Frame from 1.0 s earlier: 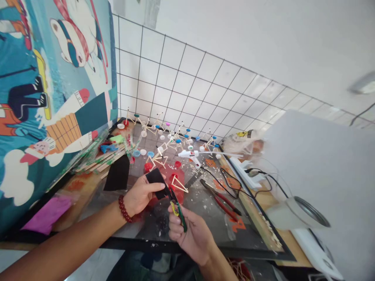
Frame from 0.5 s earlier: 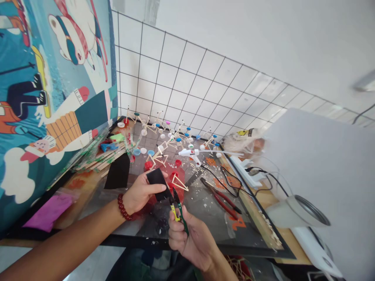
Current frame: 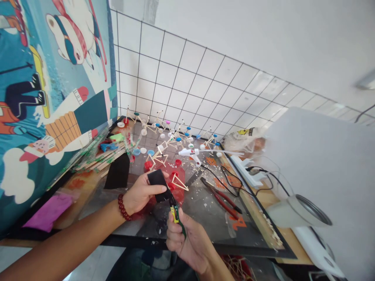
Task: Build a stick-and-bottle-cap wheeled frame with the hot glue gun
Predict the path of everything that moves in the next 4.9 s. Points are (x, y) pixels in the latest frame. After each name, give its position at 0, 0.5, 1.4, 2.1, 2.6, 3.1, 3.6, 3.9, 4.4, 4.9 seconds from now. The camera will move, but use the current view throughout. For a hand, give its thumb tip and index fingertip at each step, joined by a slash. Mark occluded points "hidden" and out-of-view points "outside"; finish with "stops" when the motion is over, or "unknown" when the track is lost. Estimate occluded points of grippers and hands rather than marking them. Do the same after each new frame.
small black sheet piece: (159, 184) (160, 185) (161, 190) (163, 193) (163, 193) (164, 197) (166, 199) (164, 199) (166, 199) (164, 207)
green and yellow scissors: (175, 212) (175, 211) (178, 213) (179, 215) stops
left hand: (168, 189)/(167, 176) (171, 190)/(169, 178) (169, 189)/(169, 187) (170, 192)/(170, 190) (171, 192)/(170, 190) (172, 195)/(174, 191) (172, 196)/(174, 197) (171, 188)/(172, 196) (172, 192)/(176, 197) (174, 197)/(175, 207)
right hand: (180, 209)/(170, 218) (181, 208)/(169, 215) (184, 208)/(172, 218) (183, 210)/(173, 220) (185, 214)/(174, 223) (185, 212)/(172, 221) stops

